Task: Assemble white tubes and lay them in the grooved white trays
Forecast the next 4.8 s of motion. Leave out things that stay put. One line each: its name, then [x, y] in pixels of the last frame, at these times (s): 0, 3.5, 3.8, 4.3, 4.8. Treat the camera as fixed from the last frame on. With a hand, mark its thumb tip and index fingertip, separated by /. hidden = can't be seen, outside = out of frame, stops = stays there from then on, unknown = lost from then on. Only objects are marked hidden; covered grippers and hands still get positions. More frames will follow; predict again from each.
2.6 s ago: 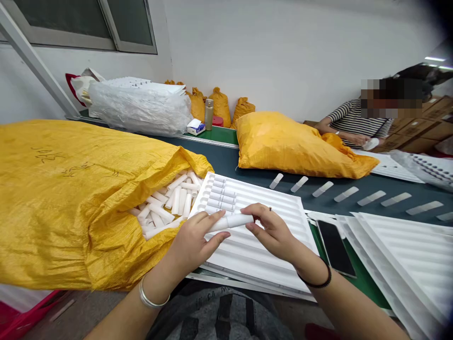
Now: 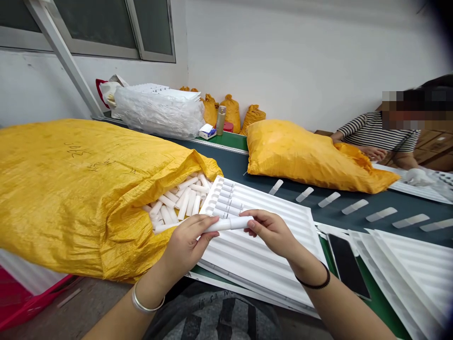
white plastic tube: hidden hidden [198, 205] [214, 213] [232, 225]
white tube cap: [236, 205] [236, 205] [236, 204] [244, 218] [245, 223]
left hand: [214, 231]/[221, 219] [175, 216]/[179, 213] [193, 210]/[196, 201] [215, 218]/[203, 210] [224, 233]/[229, 221]

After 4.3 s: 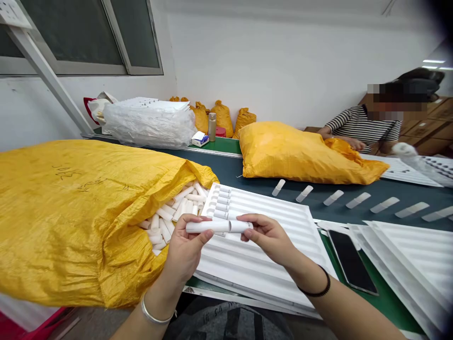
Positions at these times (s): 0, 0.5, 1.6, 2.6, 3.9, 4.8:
white plastic tube: [209, 227] [229, 239] [262, 183] [283, 185] stops
white plastic tube: hidden hidden hidden [189, 218] hidden [255, 175]
white tube cap: [234, 218] [234, 218] [234, 218] [236, 216] [242, 232] hidden
left hand: [211, 230]/[199, 222] [222, 245]/[226, 231] [187, 216]/[181, 204] [192, 219]/[179, 203] [226, 247]/[229, 220] [187, 220]/[178, 204]
right hand: [245, 231]/[237, 220] [247, 237]/[238, 226] [255, 191]/[256, 190] [239, 219]/[237, 215] [246, 233]/[239, 224] [251, 187]/[253, 185]

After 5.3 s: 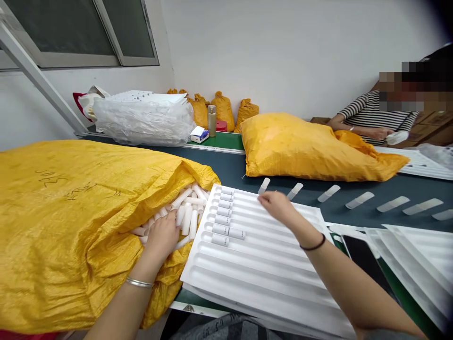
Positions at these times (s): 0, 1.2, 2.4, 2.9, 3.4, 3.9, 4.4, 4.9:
white plastic tube: hidden [216, 273] [253, 183] [274, 189] stops
white plastic tube: hidden hidden hidden [181, 221] [207, 255] [217, 260] [214, 257] [210, 262]
white tube cap: [237, 233] [244, 248] hidden hidden hidden hidden hidden hidden
white tube cap: [226, 192] [226, 192] [226, 192] [229, 187] [226, 238] [233, 243] [230, 240] [226, 253]
left hand: [177, 224]/[177, 212] [215, 262]/[218, 244] [185, 201]/[191, 197] [189, 226]/[193, 210] [209, 253]/[213, 233] [206, 257]/[216, 240] [207, 256]/[214, 233] [215, 273]/[217, 235]
right hand: [259, 201]/[258, 204] [252, 251]/[245, 237] [252, 185]/[259, 190] [229, 192]/[229, 188] [236, 244]/[222, 232] [235, 237]/[236, 248] [234, 251]/[226, 229] [232, 257]/[225, 245]

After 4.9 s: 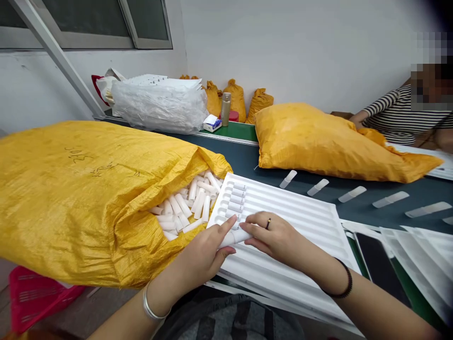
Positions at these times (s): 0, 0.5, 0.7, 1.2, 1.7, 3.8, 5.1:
white plastic tube: [232, 237] [261, 166] [262, 167] [324, 185] stops
white plastic tube: hidden hidden [175, 205] [191, 206] [221, 216] [261, 171] [282, 177]
white tube cap: [238, 193] [238, 193] [238, 193] [241, 182] [240, 213] hidden hidden
white tube cap: [236, 199] [236, 199] [236, 199] [236, 199] [236, 199] [236, 199] [245, 216]
right hand: [247, 238]/[241, 227] [256, 177]/[260, 177] [259, 176]/[265, 179] [244, 188]/[242, 183] [247, 222]/[237, 213] [255, 177]/[262, 177] [253, 225]/[247, 211]

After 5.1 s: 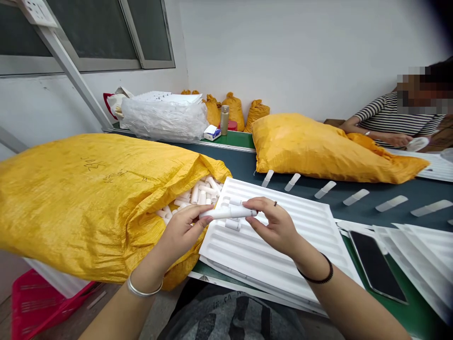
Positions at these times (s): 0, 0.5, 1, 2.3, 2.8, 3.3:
white plastic tube: [218, 213] [223, 218] [255, 173] [287, 179] stops
white tube cap: [236, 203] [236, 203] [236, 203] [233, 210] [237, 208] [234, 214]
left hand: [210, 218]/[213, 203] [214, 227]/[218, 215] [199, 224]/[200, 225] [201, 213]/[191, 205] [210, 218]/[209, 207] [219, 226]/[208, 193]
right hand: [249, 218]/[243, 206] [244, 227]/[236, 215] [251, 177]/[253, 176] [241, 215]/[234, 205] [244, 214]/[237, 202] [243, 221]/[235, 209]

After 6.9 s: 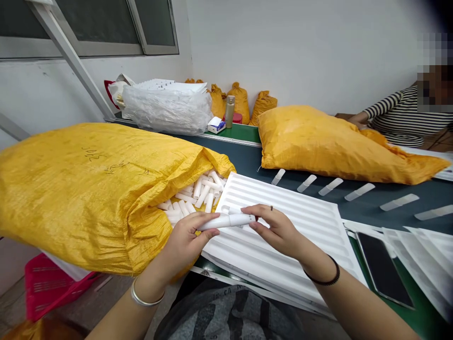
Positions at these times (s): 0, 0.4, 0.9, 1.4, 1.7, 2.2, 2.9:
white plastic tube: hidden [230, 216] [261, 165] [268, 167] stops
white plastic tube: hidden hidden hidden [196, 203] [196, 206] [221, 215] [240, 175]
white tube cap: [236, 212] [236, 212] [236, 212] [236, 212] [237, 211] [234, 215] [248, 178]
left hand: [217, 231]/[221, 216] [219, 232]/[230, 219] [189, 215]/[197, 215] [200, 204]/[200, 197] [202, 210]/[201, 201] [221, 227]/[223, 199] [196, 212]/[196, 200]
right hand: [251, 223]/[241, 211] [248, 227]/[238, 218] [257, 175]/[258, 173] [257, 183]/[257, 188] [241, 215]/[238, 213] [240, 221]/[229, 209] [248, 182]/[248, 178]

